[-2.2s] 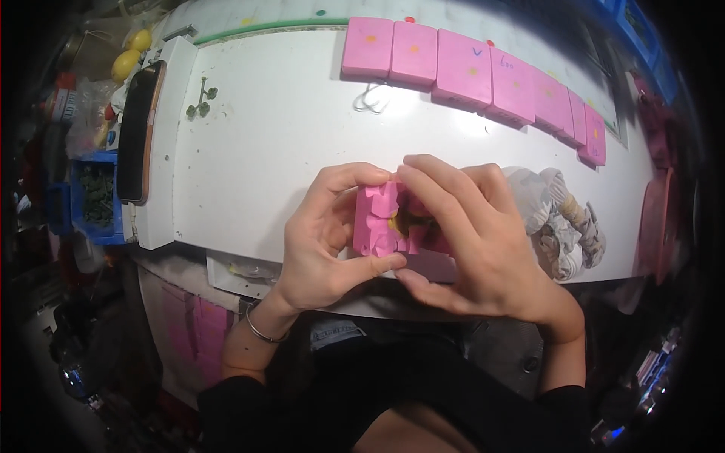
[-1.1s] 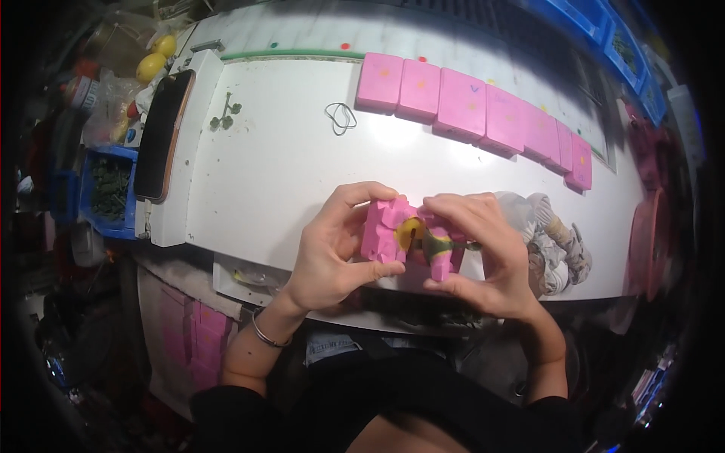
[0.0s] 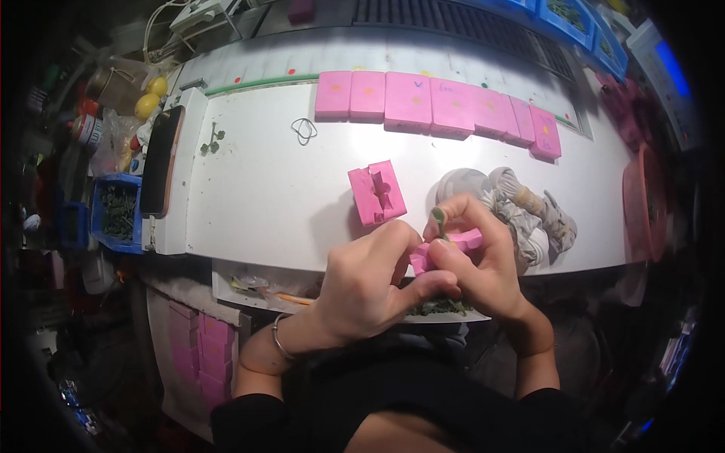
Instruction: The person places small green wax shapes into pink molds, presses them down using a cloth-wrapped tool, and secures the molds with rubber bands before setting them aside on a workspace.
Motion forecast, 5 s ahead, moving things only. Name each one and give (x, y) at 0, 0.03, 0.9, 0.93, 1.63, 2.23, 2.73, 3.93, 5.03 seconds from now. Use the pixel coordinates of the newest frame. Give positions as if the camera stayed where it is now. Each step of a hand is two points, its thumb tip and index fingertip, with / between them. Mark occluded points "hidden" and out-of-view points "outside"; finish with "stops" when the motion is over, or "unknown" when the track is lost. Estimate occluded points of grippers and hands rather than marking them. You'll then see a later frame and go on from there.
pink and yellow mold insert: (444, 249) (443, 252) (436, 282) (436, 282) (380, 305) (375, 299) (385, 287) (336, 238) (301, 216)
green wax ring: (441, 230) (438, 229) (454, 250) (454, 250) (427, 264) (419, 264) (428, 253) hidden hidden
left hand: (452, 283)/(411, 248) (456, 287)/(414, 247) (420, 262)/(385, 291) (419, 262)/(385, 292) (426, 289)/(421, 229) (422, 287)/(427, 244) (431, 275)/(431, 229) (328, 201)/(334, 189) (319, 194)/(316, 180)
right hand: (426, 246)/(425, 231) (425, 245)/(426, 233) (436, 261)/(439, 246) (436, 261)/(440, 246) (448, 263)/(402, 248) (438, 276)/(447, 251) (442, 286)/(443, 294) unknown

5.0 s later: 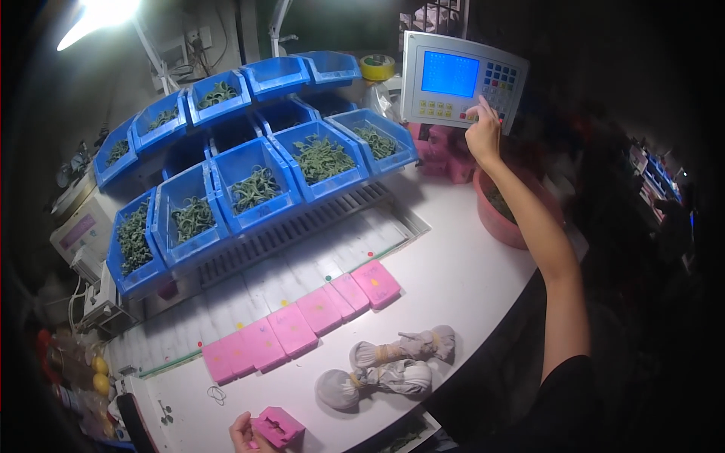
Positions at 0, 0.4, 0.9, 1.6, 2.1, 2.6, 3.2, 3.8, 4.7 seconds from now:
pink and yellow mold insert: (254, 443) (250, 443) hidden hidden hidden hidden (250, 441) (338, 432) (326, 386)
left hand: (255, 425)/(248, 416) (251, 424)/(244, 415) (249, 424)/(241, 415) (254, 424)/(239, 414) (249, 419)/(236, 410) (254, 420)/(247, 413) (259, 438)/(243, 424) (334, 437)/(349, 415) (288, 432)/(260, 417)
right hand: (477, 122)/(470, 114) (492, 117)/(480, 104) (510, 100)/(507, 70) (489, 90)/(508, 85) (483, 90)/(517, 80) (503, 116)/(504, 113) (368, 343)/(348, 335) (350, 445)/(317, 420) (340, 400)/(308, 382)

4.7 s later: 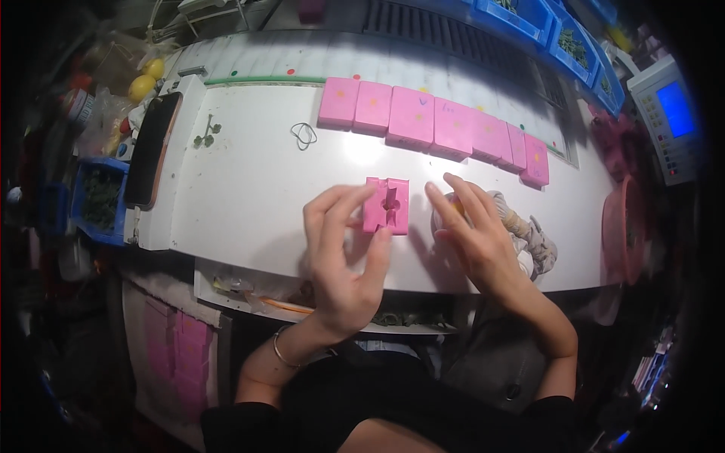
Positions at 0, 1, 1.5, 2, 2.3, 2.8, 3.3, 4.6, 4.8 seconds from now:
pink rubber mold with yellow cavity: (386, 206) (391, 211) (391, 219) (387, 218) (387, 218) (383, 240) (397, 240) (390, 239) (390, 240)
pink and yellow mold insert: (455, 208) (421, 234) stops
round-headed cloth pouch: (498, 240) (498, 240) (498, 240) (471, 216) (469, 202) (433, 214) (441, 197) (435, 200) (441, 187)
left hand: (381, 231)/(370, 189) (390, 207)/(373, 162) (403, 255)/(388, 175) (401, 259)/(380, 162) (402, 262)/(383, 159) (404, 267)/(388, 161) (400, 262)/(392, 160) (402, 266)/(395, 159) (400, 265)/(391, 165)
right hand: (440, 234)/(441, 190) (401, 206)/(397, 188) (392, 159)/(391, 173) (489, 234)/(472, 182) (501, 215)/(474, 160) (443, 223)/(400, 198) (441, 206)/(397, 205) (420, 234)/(386, 232) (435, 222)/(390, 227)

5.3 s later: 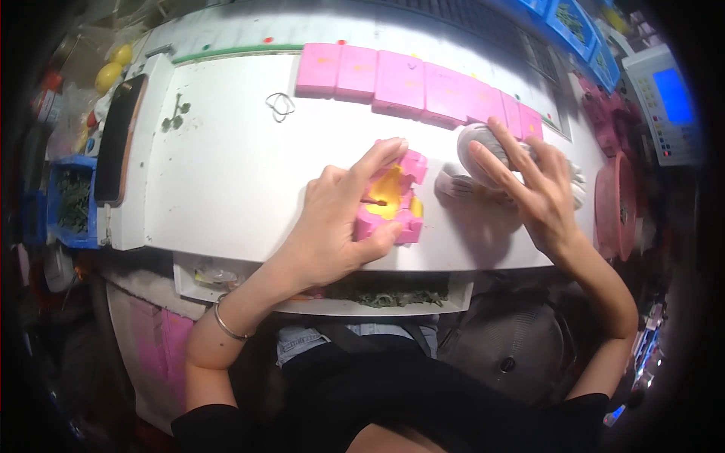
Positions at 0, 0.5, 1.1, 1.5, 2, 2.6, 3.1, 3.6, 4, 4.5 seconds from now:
pink rubber mold with yellow cavity: (391, 198) (404, 204) (377, 206) (367, 211) (359, 216) (359, 216) (359, 218) (359, 215) (356, 215) (365, 187)
pink and yellow mold insert: (417, 208) (407, 211) (395, 214) (391, 240) (389, 249) (392, 221) (398, 213) (387, 213) (420, 193) (335, 211)
left hand: (390, 233)/(391, 143) (393, 224)/(405, 171) (387, 222)/(358, 174) (376, 223)/(358, 166) (358, 222)/(339, 169) (363, 258)/(342, 182) (367, 262)/(342, 185) (367, 259)/(345, 180) (366, 258)/(352, 179) (364, 237)/(351, 178)
right hand: (494, 181)/(471, 151) (419, 244)/(418, 197) (389, 228)/(409, 214) (405, 222)/(417, 207) (389, 258)/(385, 205) (392, 246)/(391, 197) (387, 243)/(401, 188) (384, 235)/(379, 180) (397, 229)/(425, 140) (336, 261)/(369, 119)

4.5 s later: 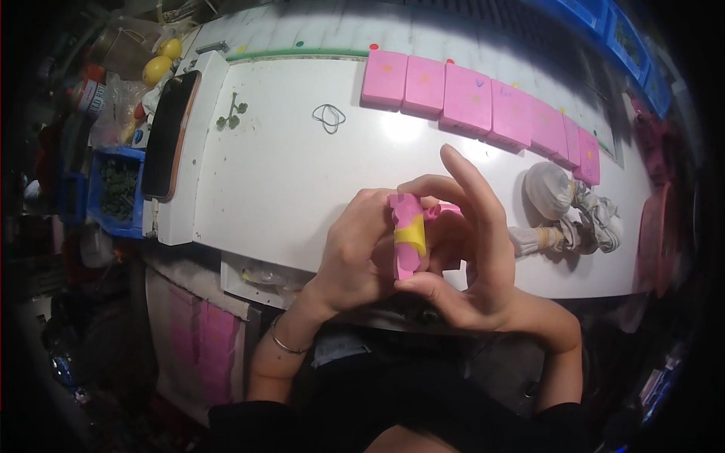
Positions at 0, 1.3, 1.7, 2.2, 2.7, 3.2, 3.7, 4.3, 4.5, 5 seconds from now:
pink rubber mold with yellow cavity: (442, 215) (447, 233) (447, 233) (447, 233) (407, 228) (407, 230) (418, 231) (410, 234) (416, 225) (408, 242)
pink and yellow mold insert: (409, 236) (413, 228) (418, 223) (417, 217) (435, 224) (429, 233) hidden hidden hidden hidden
left hand: (428, 259)/(423, 199) outside unknown
right hand: (402, 283)/(454, 148) (416, 258)/(468, 165) (409, 259)/(461, 167) (406, 269)/(477, 117) (435, 255)/(477, 156) (430, 261)/(439, 184) (428, 245)/(424, 177) (424, 260)/(416, 207) (427, 248)/(421, 198) (425, 275)/(422, 213)

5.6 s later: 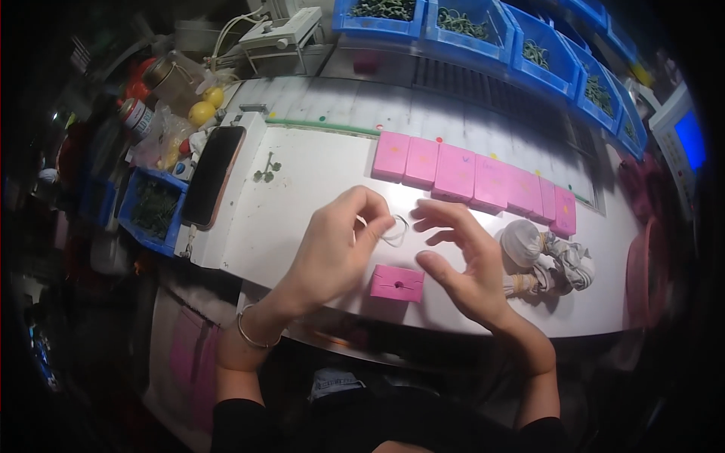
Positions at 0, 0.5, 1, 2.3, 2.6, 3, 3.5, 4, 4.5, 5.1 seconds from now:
pink rubber mold with yellow cavity: (397, 283) (397, 283) (397, 283) (425, 302) (420, 272) (324, 96) (284, 69) (311, 47) stops
black rubber band: (394, 230) (435, 269) (454, 248) (434, 285) (437, 255) (333, 81) hidden hidden hidden hidden
pink rubber mold block: (365, 61) (365, 61) (365, 61) (365, 61) (365, 61) (365, 61) (365, 61) (366, 82) (366, 107) (363, 149)
left hand: (382, 217)/(379, 219) (424, 295)/(420, 283) (387, 289)/(381, 257) (428, 319)/(426, 273) (417, 275)/(427, 247) (321, 109)/(326, 116) (294, 76)/(273, 74) (387, 79)/(371, 62) (362, 123)/(352, 101) (358, 192)/(354, 146)
right hand: (417, 254)/(423, 213) (441, 286)/(429, 247) (456, 265)/(448, 224) (460, 297)/(462, 279) (436, 295)/(440, 240) (448, 254)/(450, 217) (423, 276)/(419, 256) (419, 287)/(415, 261) (420, 285)/(416, 261) (415, 275)/(412, 263)

